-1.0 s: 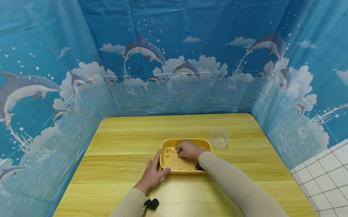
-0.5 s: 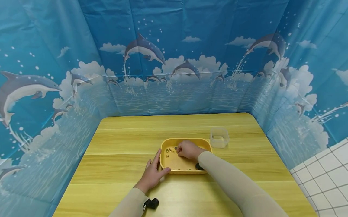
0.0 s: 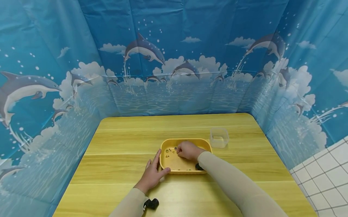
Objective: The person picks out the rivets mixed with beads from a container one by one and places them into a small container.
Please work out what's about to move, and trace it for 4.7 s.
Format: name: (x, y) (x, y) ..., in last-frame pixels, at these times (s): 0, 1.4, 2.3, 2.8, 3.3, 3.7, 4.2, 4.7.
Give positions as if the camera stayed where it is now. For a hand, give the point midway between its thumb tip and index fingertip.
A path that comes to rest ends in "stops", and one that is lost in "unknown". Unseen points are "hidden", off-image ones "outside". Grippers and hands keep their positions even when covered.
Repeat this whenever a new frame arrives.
small metal rivet: hidden hidden (178, 153) (178, 152) (177, 152) (178, 150) (179, 149) (181, 145)
right hand: (184, 155) (183, 154) (184, 153) (183, 153) (183, 154) (183, 151) (185, 149) (186, 146)

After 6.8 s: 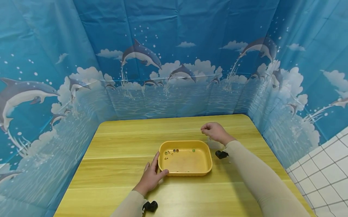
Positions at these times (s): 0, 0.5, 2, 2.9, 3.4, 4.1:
small metal rivet: (202, 133) (204, 132) (212, 129) (214, 130) hidden hidden
right hand: (207, 130) (209, 130) (217, 129) (220, 129) (220, 129) (204, 129)

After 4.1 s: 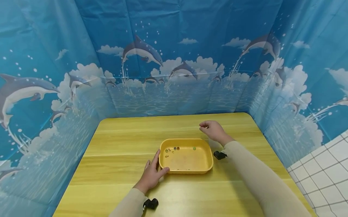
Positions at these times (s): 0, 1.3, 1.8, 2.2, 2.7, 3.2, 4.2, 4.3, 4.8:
right hand: (205, 128) (178, 150) (178, 152) stops

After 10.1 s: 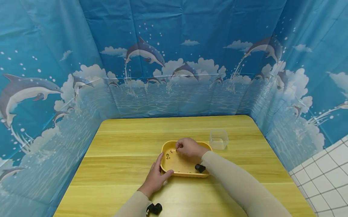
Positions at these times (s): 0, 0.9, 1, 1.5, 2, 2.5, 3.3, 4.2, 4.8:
small metal rivet: (177, 150) (182, 144) (184, 143) (190, 139) (200, 134) (209, 131) (217, 131) (219, 132) hidden
right hand: (182, 150) (188, 144) (189, 143) (195, 138) (205, 133) (214, 131) (222, 130) stops

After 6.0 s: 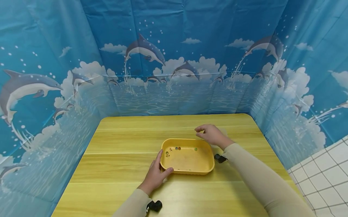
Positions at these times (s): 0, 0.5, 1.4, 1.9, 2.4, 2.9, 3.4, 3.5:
right hand: (201, 133) (193, 136) (186, 139) (183, 142) (179, 143) (177, 145) (175, 150) (175, 151)

